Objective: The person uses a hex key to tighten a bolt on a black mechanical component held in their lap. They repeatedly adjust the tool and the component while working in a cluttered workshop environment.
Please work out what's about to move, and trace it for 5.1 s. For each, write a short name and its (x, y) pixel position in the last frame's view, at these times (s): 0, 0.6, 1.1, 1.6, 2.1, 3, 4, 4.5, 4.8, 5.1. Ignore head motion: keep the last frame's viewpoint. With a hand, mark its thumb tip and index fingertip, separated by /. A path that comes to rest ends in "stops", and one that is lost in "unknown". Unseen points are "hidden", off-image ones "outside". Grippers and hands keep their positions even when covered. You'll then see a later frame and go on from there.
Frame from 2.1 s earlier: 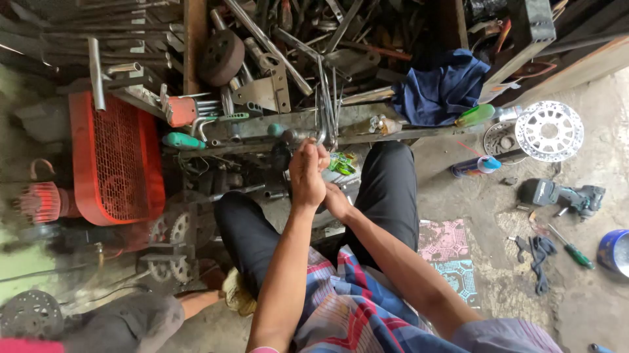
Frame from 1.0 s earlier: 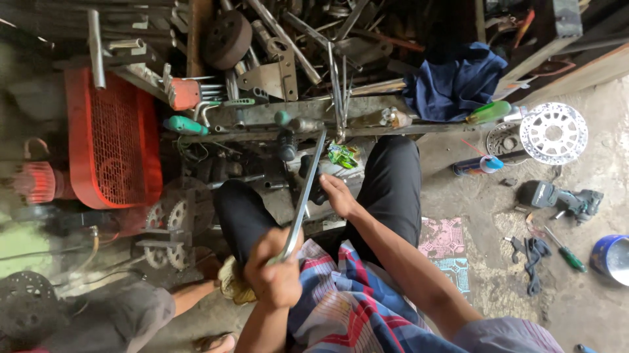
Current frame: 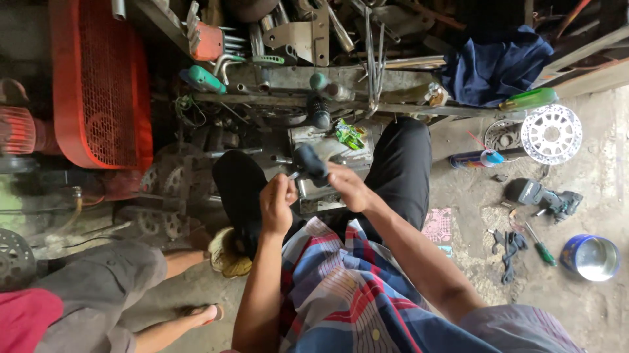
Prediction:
large silver hex key: (292, 177) (290, 169) (289, 163) (291, 171) (300, 171) (291, 185) (272, 164) (263, 169) stops
black cloth rag: (311, 164) (295, 164) (303, 177) (304, 170) (342, 166) (303, 184) (319, 180) (329, 175) (334, 178) (327, 181)
left hand: (278, 177)/(285, 194) (291, 172)/(299, 185) (288, 166)/(297, 183) (282, 168)/(294, 187) (309, 182)/(302, 189) (291, 189)/(290, 181) (291, 181)/(290, 166) (277, 169)/(283, 164) (275, 173)/(280, 168) (280, 171)/(284, 167)
right hand: (334, 174)/(316, 177) (302, 177)/(300, 173) (308, 157)/(304, 168) (303, 175)/(304, 179) (303, 174)/(308, 168) (304, 192)/(311, 186) (320, 187)/(330, 186) (327, 178)/(333, 180) (341, 157)/(330, 165) (333, 169)/(325, 180)

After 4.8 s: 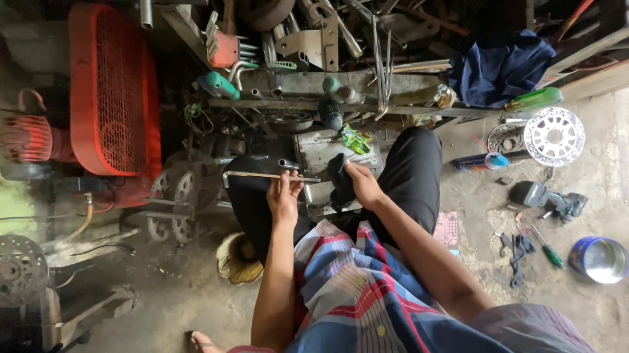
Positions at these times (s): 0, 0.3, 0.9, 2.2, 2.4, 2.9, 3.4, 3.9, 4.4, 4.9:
large silver hex key: (269, 176) (272, 176) (286, 169) (289, 168) (294, 163) (314, 153) (300, 149) (289, 151) (301, 159) (305, 162)
black cloth rag: (340, 181) (333, 185) (330, 192) (323, 196) (323, 197) (332, 188) (327, 198) (329, 196) (321, 203) (327, 198)
left hand: (283, 176)/(287, 171) (288, 174)/(291, 170) (297, 174)/(302, 174) (290, 167)/(295, 160) (299, 166)/(303, 161) (322, 162)/(327, 161) (298, 150)/(308, 146) (285, 144)/(297, 138) (297, 159)/(308, 153) (302, 162)/(311, 155)
right hand: (347, 161)/(337, 169) (340, 172)/(332, 183) (332, 186)/(328, 190) (325, 197)/(327, 202) (323, 199)/(328, 202) (331, 179)/(331, 188) (329, 188)/(328, 198) (327, 191)/(325, 198) (319, 202)/(313, 198) (324, 192)/(316, 192)

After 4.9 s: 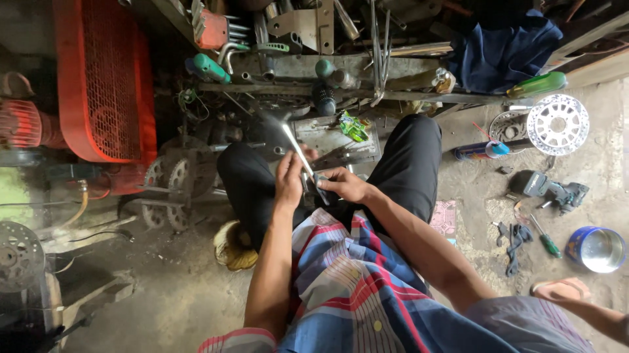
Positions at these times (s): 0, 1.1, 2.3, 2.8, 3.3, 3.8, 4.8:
large silver hex key: (300, 154) (279, 167) (272, 163) (270, 170) (269, 170) (273, 168) (285, 161)
left hand: (296, 154)/(306, 147) (267, 160)/(271, 154) (272, 158)/(267, 152) (263, 159)/(262, 158) (263, 160)/(262, 158) (270, 158)/(269, 157) (289, 164)/(287, 160)
right hand: (319, 184)/(311, 184) (323, 199)/(320, 193) (320, 199)/(317, 196) (319, 198)/(320, 192) (320, 198)/(318, 190) (318, 199)/(319, 200) (316, 198)/(322, 197)

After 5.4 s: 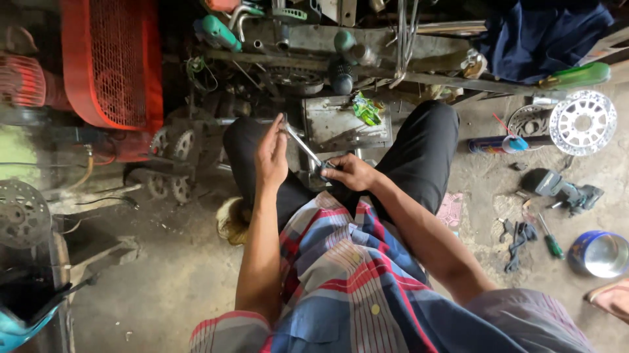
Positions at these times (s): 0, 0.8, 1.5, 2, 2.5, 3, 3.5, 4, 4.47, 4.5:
large silver hex key: (301, 145) (321, 151) (331, 164) (346, 160) (339, 169) (347, 156) (344, 141) (331, 137) (316, 148) (312, 150)
black cloth rag: (327, 172) (336, 165) (327, 164) (340, 158) (339, 160) (343, 138) (337, 130) (327, 130) (326, 160) (318, 160)
left hand: (281, 135)/(275, 116) (309, 151)/(305, 144) (316, 158)/(310, 150) (328, 158)/(328, 147) (340, 159)/(333, 148) (346, 173)/(344, 163) (347, 175)/(351, 176) (342, 173)/(339, 175) (300, 149)/(302, 140) (299, 145)/(303, 137)
right hand: (324, 173)/(327, 180) (333, 166)/(330, 165) (328, 156)/(329, 167) (341, 140)/(334, 152) (333, 160)/(335, 157) (343, 132)/(341, 136) (345, 118)/(349, 132) (334, 122)/(339, 135) (321, 149)/(326, 159) (318, 152)/(324, 161)

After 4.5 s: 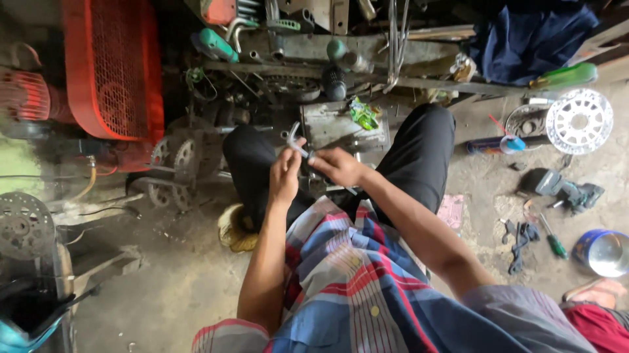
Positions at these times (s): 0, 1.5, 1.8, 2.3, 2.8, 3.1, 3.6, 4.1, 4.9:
large silver hex key: (307, 156) (297, 148) (303, 146) (328, 158) (327, 158) (293, 176) (300, 150) (290, 172) (303, 164)
black cloth rag: (313, 166) (327, 160) (336, 153) (342, 170) (360, 155) (370, 154) (334, 164) (342, 170) (340, 167)
left hand: (294, 152)/(298, 143) (319, 150)/(315, 140) (324, 148)/(322, 145) (343, 164)/(341, 153) (338, 164)/(324, 145) (325, 162)/(314, 143) (320, 168)/(316, 147) (306, 170)/(293, 172) (304, 170)/(302, 176)
right hand: (312, 158)/(319, 167) (349, 137)/(331, 137) (355, 136)/(336, 134) (331, 177)/(325, 161) (322, 167)/(326, 153) (348, 180)/(352, 159) (331, 152)/(330, 151) (329, 176)/(326, 166) (320, 173)/(317, 148)

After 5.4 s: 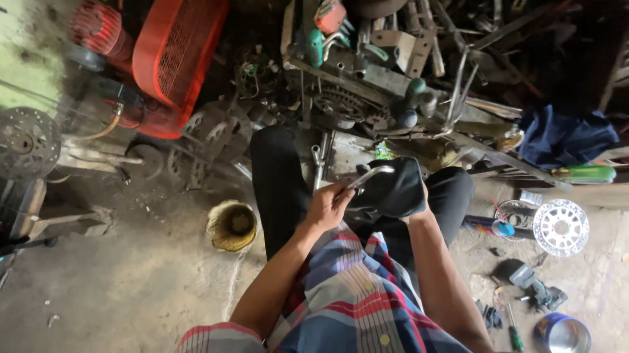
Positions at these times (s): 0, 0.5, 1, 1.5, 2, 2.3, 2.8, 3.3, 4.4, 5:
large silver hex key: (352, 185) (354, 191) (360, 181) (354, 166) (350, 182) (354, 163) (352, 168) (358, 165) (340, 164) (344, 168)
black cloth rag: (391, 188) (390, 194) (390, 187) (376, 180) (372, 165) (376, 178) (372, 183) (373, 183) (341, 144) (356, 157)
left hand: (354, 191)/(350, 192) (353, 195)/(344, 203) (356, 190)/(352, 197) (347, 178)/(349, 193) (347, 176)/(348, 191) (346, 168)/(345, 185) (346, 169)/(345, 183) (349, 167)/(351, 171) (338, 171)/(338, 182) (337, 171)/(332, 193)
right hand: (381, 190)/(382, 167) (382, 198)/(382, 170) (375, 183)/(390, 166) (383, 169)/(376, 169) (382, 162)/(381, 157) (394, 161)/(384, 166) (383, 169)/(372, 173) (393, 172)/(381, 170) (354, 146)/(352, 144) (358, 146)/(351, 144)

